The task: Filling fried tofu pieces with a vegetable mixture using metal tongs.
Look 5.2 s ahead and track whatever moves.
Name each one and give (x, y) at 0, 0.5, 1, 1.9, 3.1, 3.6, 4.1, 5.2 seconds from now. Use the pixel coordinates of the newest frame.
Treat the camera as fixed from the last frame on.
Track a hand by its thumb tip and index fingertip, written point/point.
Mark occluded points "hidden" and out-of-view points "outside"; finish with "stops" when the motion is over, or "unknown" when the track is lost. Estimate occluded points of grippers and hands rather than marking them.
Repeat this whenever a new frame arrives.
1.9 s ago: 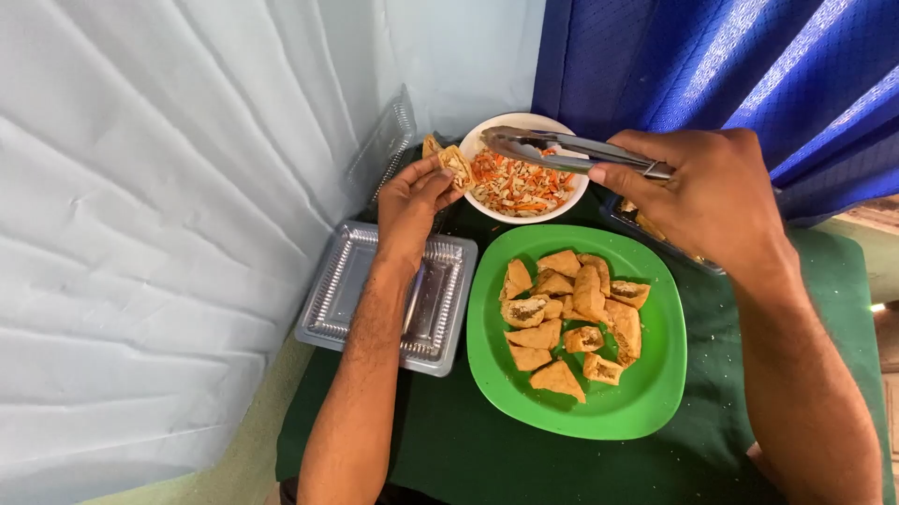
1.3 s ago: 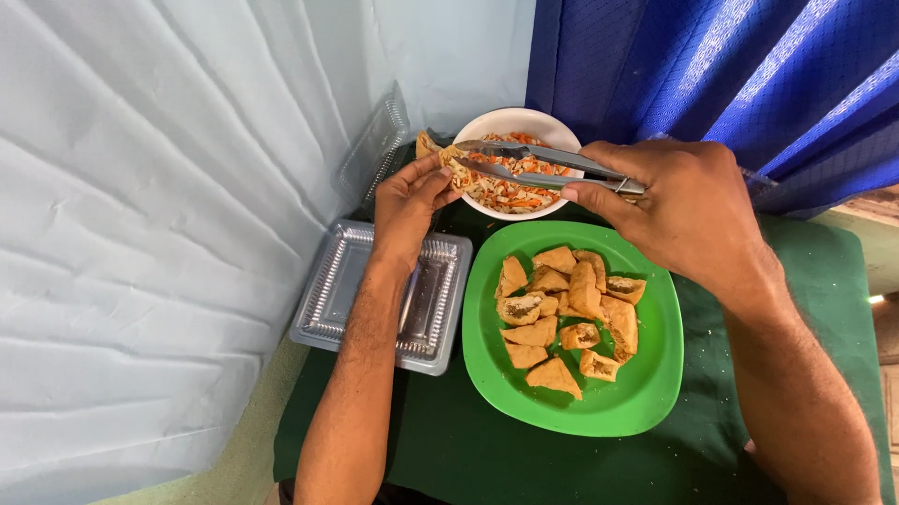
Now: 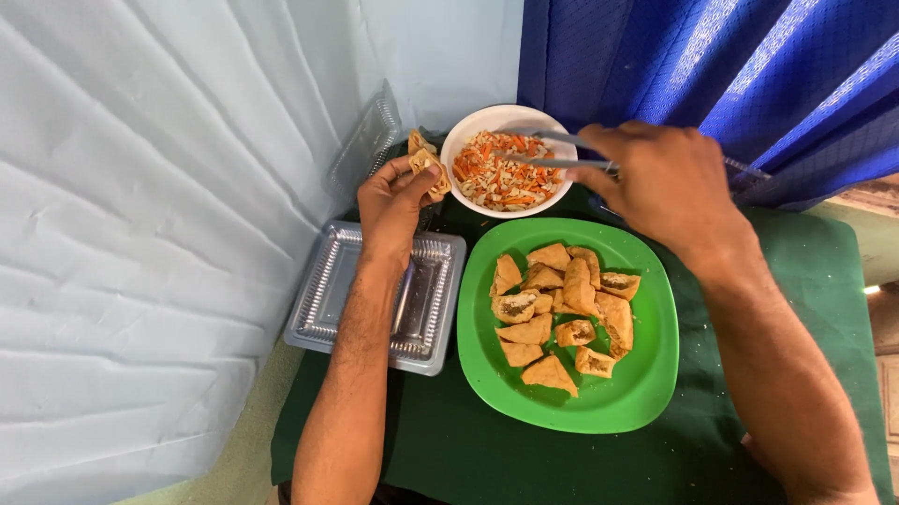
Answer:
metal tongs: (573, 151) (533, 162) (556, 143) (547, 168) (535, 152) (520, 137) (527, 137) (533, 163)
fried tofu piece: (430, 173) (429, 161) (431, 166) (429, 160) (430, 160) (431, 154) (437, 161) (425, 158)
left hand: (438, 167)/(430, 162) (433, 162)/(424, 151) (439, 169)/(434, 159) (430, 162)/(421, 147) (418, 161)/(414, 155) (429, 162)/(422, 147) (426, 166)/(422, 151) (421, 178)/(425, 149)
right hand: (566, 176)/(581, 134) (545, 178)/(552, 153) (573, 160)/(588, 145) (562, 177)/(568, 170) (574, 153)/(578, 148) (564, 138)/(562, 132) (582, 145)/(584, 125) (564, 174)/(562, 152)

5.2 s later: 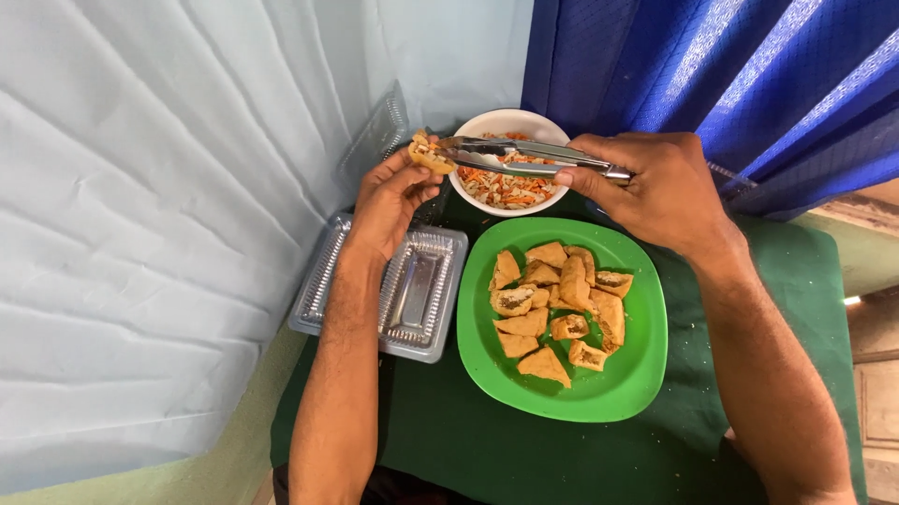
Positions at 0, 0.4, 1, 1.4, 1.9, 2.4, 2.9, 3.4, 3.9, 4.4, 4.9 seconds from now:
metal tongs: (534, 159) (537, 157) (540, 143) (525, 150) (527, 152) (522, 145) (507, 157) (499, 169) (515, 156) (499, 168) (548, 123)
left hand: (427, 172)/(431, 146) (424, 168)/(421, 138) (421, 164)/(423, 138) (420, 162)/(425, 138) (422, 162)/(426, 139) (421, 160)/(426, 137) (416, 158)/(421, 136) (409, 156)/(414, 142) stops
right hand: (563, 170)/(561, 149) (566, 172)/(564, 153) (568, 166)/(580, 142) (547, 178)/(560, 132) (553, 179)/(562, 135) (554, 175)/(565, 128) (536, 200)/(534, 138) (528, 201)/(514, 155) (550, 195)/(535, 135) (538, 208)/(519, 156) (565, 178)/(573, 129)

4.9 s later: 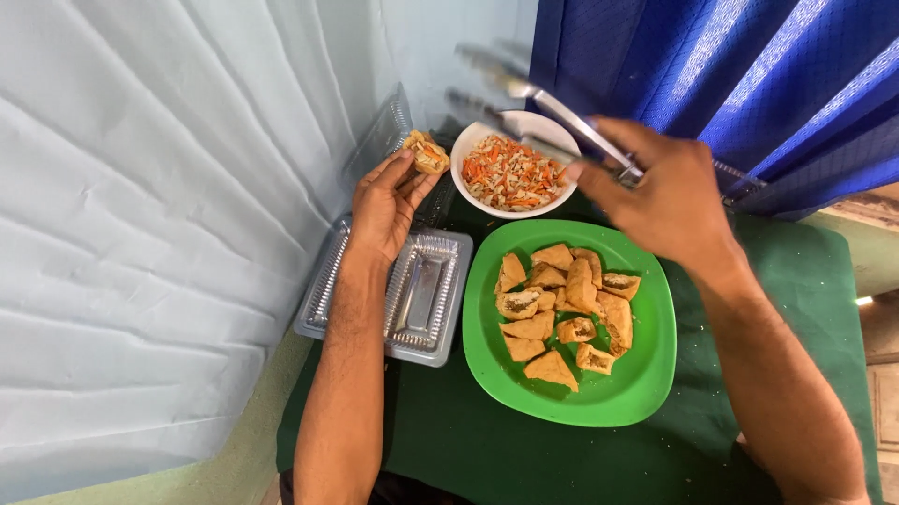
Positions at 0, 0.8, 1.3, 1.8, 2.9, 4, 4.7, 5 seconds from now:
metal tongs: (551, 123) (544, 154) (540, 175) (550, 155) (524, 172) (534, 142) (527, 152) (527, 152)
left hand: (407, 155)/(414, 147) (406, 152)/(412, 144) (408, 153)/(414, 147) (408, 152)/(415, 147) (433, 163)/(435, 155) (427, 161)/(427, 149) stops
right hand: (568, 179)/(575, 129) (575, 162)/(575, 177) (563, 184)/(567, 189) (581, 164)/(584, 165) (547, 182)/(545, 170) (554, 167)/(572, 141) (545, 177)/(570, 160) (545, 178)/(565, 161)

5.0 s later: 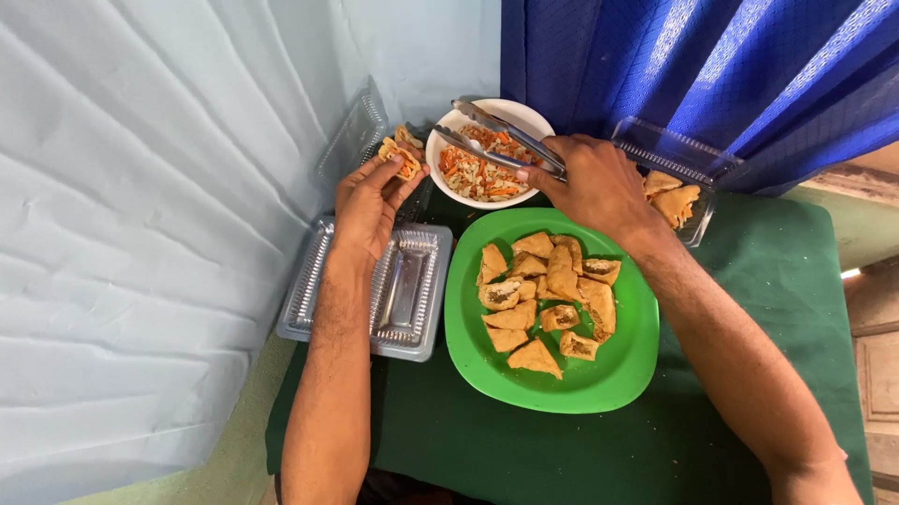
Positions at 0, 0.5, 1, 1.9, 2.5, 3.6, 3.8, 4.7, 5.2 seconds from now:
metal tongs: (503, 142) (504, 146) (532, 148) (515, 161) (551, 138) (525, 140) (518, 146) (494, 162) (493, 151)
right hand: (522, 167)/(543, 149) (523, 179)/(541, 151) (561, 170)/(567, 125) (540, 167)/(551, 146) (584, 154)/(591, 141) (547, 168)/(555, 134) (541, 165)/(546, 141) (528, 181)/(523, 153) (525, 178)/(525, 145)

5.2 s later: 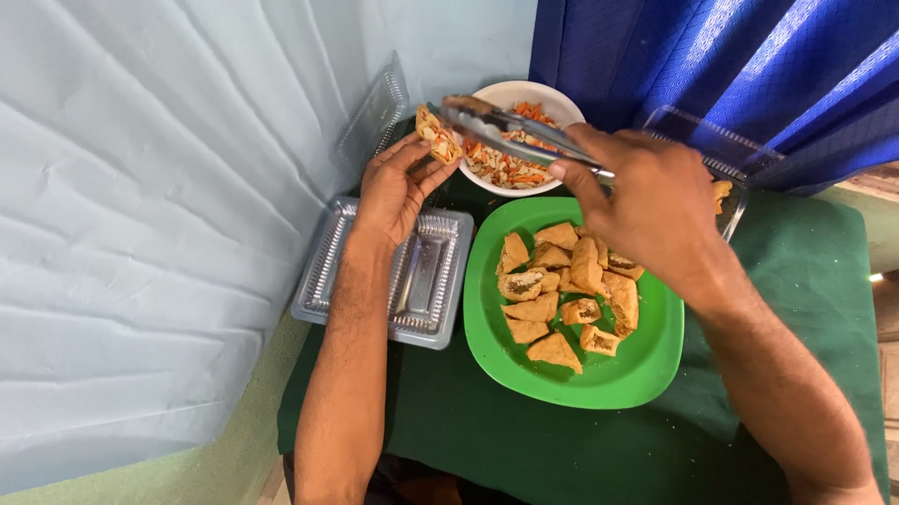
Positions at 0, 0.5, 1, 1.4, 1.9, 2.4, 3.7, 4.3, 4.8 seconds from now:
metal tongs: (528, 137) (575, 129) (543, 160) (561, 120) (543, 167) (550, 119) (630, 124) (562, 138) (557, 135)
right hand: (561, 167)/(562, 133) (597, 147)/(608, 121) (566, 182)/(573, 144) (585, 151)/(603, 119) (574, 186)/(573, 152) (579, 146)/(595, 116) (652, 158)/(665, 93) (597, 174)/(583, 132) (589, 157)/(574, 128)

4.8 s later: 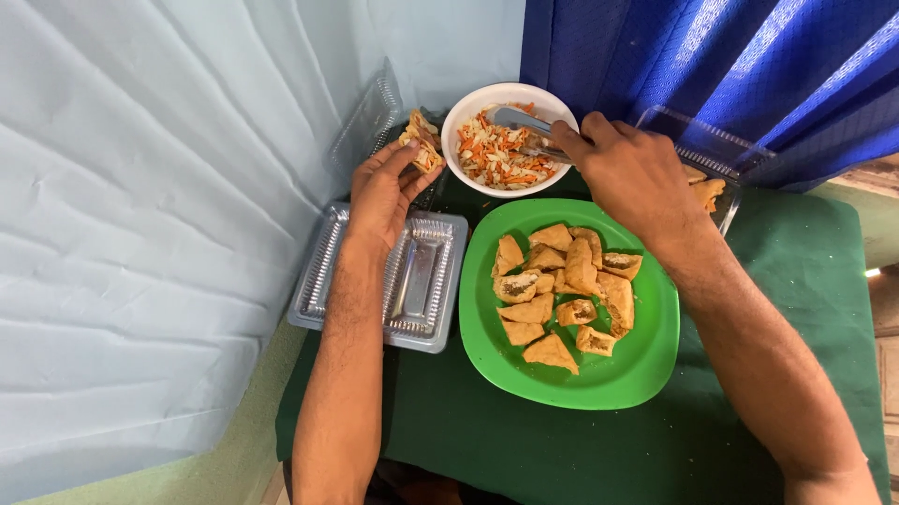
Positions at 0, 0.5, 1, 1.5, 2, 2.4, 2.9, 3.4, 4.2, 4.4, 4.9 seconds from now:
metal tongs: (545, 136) (557, 132) (562, 110) (558, 131) (542, 132) (549, 135) (540, 132) (547, 122) (501, 146) (507, 141) (578, 132)
left hand: (417, 141)/(419, 139) (415, 140)/(418, 138) (419, 143)/(421, 141) (415, 141)/(419, 139) (414, 141)/(418, 138) (415, 140)/(418, 138) (416, 140)/(418, 138) (412, 138)/(417, 135) (396, 126)/(416, 132) (399, 127)/(417, 133) (405, 132)/(419, 135)
right hand: (577, 157)/(561, 129) (577, 155)/(579, 119) (584, 140)/(594, 102) (585, 156)/(581, 116) (571, 153)/(571, 124) (576, 162)/(576, 123) (568, 152)/(570, 129) (578, 148)/(579, 112) (536, 169)/(526, 138) (542, 161)/(535, 130) (608, 152)/(605, 113)

